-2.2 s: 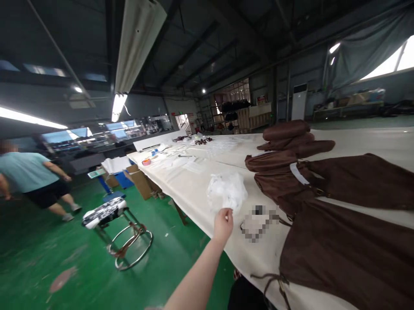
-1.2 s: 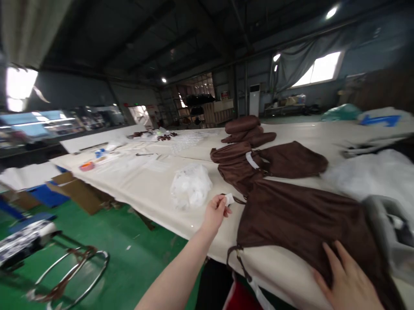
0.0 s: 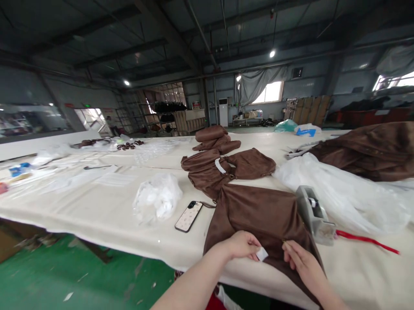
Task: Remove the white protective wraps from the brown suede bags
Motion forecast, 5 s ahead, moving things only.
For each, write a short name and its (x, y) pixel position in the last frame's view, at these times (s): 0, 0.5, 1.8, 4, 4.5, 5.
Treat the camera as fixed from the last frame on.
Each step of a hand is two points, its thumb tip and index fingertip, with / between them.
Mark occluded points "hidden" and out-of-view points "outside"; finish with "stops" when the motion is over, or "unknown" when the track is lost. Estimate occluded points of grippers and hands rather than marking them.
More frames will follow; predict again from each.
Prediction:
small white wrap piece: (261, 254) (269, 256) (270, 249) (274, 245) (274, 244) (269, 236)
left hand: (262, 251)/(263, 252) (276, 260)/(272, 253) (272, 249)/(272, 248) (279, 240)/(274, 244) (281, 242)/(275, 245) (275, 239)/(274, 243)
right hand: (287, 247)/(283, 253) (279, 245)/(274, 251) (284, 247)/(281, 243) unknown

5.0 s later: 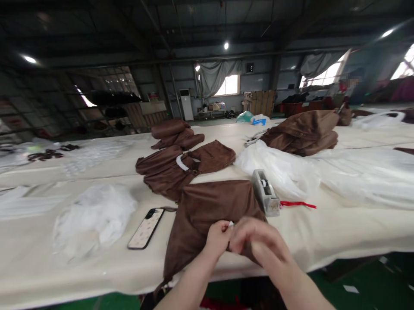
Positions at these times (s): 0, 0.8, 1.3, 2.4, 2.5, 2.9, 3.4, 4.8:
brown suede shoulder bag: (213, 215) (221, 214) (221, 212) (223, 213) (220, 212) (221, 219) (221, 218) (220, 215)
piece of clear tape: hidden hidden hidden hidden hidden (272, 195) (276, 200) (236, 230)
left hand: (235, 227)/(235, 230) (233, 228)/(237, 232) (229, 226)/(234, 228) (232, 227)/(234, 232) (232, 228)/(234, 232) (232, 229)/(233, 235) (231, 230)/(234, 233) (229, 233)/(230, 224)

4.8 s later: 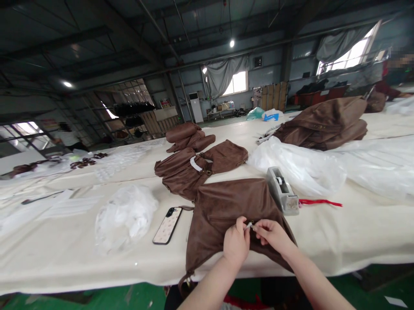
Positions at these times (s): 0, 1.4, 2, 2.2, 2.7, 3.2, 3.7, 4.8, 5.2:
brown suede shoulder bag: (236, 213) (234, 212) (234, 211) (235, 211) (240, 214) (241, 206) (235, 212) (234, 207) (232, 208)
small white wrap piece: (250, 225) (250, 223) (248, 223) (249, 222) (246, 228) (250, 226) (255, 224) (256, 219) hidden
left hand: (246, 230)/(246, 221) (252, 227)/(253, 235) (245, 230)/(251, 224) (246, 231)/(251, 229) (210, 222)/(218, 207) (217, 236)/(228, 234) (245, 215)/(246, 216) (255, 220)/(252, 218) (253, 216)/(252, 212)
right hand: (252, 227)/(256, 234) (255, 223)/(258, 230) (251, 224)/(254, 232) (250, 222)/(254, 233) (257, 227)/(254, 231) (244, 226)/(251, 230) (259, 225)/(259, 226) (259, 219)/(262, 224) (261, 222)/(262, 226)

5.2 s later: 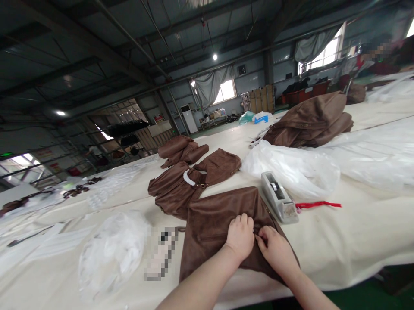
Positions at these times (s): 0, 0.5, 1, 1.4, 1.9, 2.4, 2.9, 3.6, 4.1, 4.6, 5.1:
brown suede shoulder bag: (230, 222) (234, 225) (237, 227) (236, 223) (237, 227) (235, 226) (230, 219) (233, 222) (230, 221) (238, 229) (240, 222)
long white wrap strip: hidden hidden hidden hidden hidden hidden hidden hidden (256, 221) outside outside
left hand: (251, 230)/(250, 226) (231, 228)/(226, 208) (209, 231)/(204, 220) (210, 232)/(205, 220) (189, 249)/(193, 238) (187, 252)/(193, 238) (185, 256)/(192, 238) (182, 256)/(191, 239) (190, 264)/(183, 243) outside (187, 309)/outside
right hand: (260, 236)/(261, 240) (259, 241)/(258, 243) (252, 237)/(245, 234) (252, 237)/(251, 236) (242, 254)/(237, 233) (236, 263)/(219, 243) (233, 239)/(224, 226) (321, 196)/(322, 199) (265, 241)/(257, 232) (199, 291)/(198, 292) (198, 286)/(198, 287)

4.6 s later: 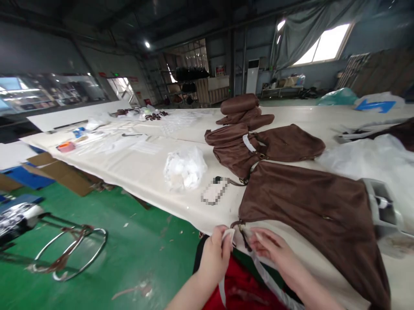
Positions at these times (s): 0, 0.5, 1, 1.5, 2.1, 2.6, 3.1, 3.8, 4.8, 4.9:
long white wrap strip: (225, 258) (220, 264) (217, 281) (215, 278) (217, 272) (219, 272) (220, 273) (223, 273) stops
left hand: (228, 238)/(232, 234) (237, 238)/(236, 239) (241, 262)/(238, 260) (234, 261)/(233, 266) (231, 259)/(232, 263) (232, 261)/(234, 264) (232, 262)/(234, 264) (237, 262)/(237, 265) (239, 243)/(233, 257) (241, 241)/(235, 254)
right hand: (256, 236)/(251, 235) (249, 230)/(248, 231) (250, 247)/(250, 245) (258, 237)/(256, 239) (261, 235)/(264, 239) (258, 234)/(260, 239) (259, 236)/(260, 240) (254, 239)/(255, 244) (247, 237)/(248, 245) (253, 236)/(249, 232)

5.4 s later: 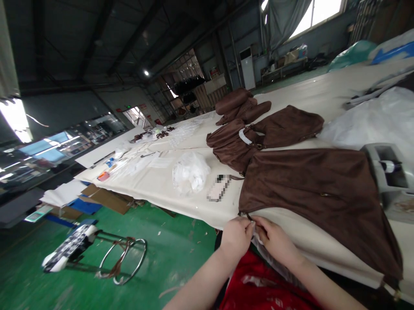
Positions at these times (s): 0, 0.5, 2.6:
brown suede shoulder bag: (312, 189) (304, 194) (300, 197)
long white wrap strip: (251, 228) (232, 226) (224, 234)
left hand: (251, 224)/(252, 230) (230, 222)/(232, 227) (228, 216)/(228, 221)
right hand: (259, 229)/(249, 219) (254, 225)/(249, 219) (233, 215)/(238, 223)

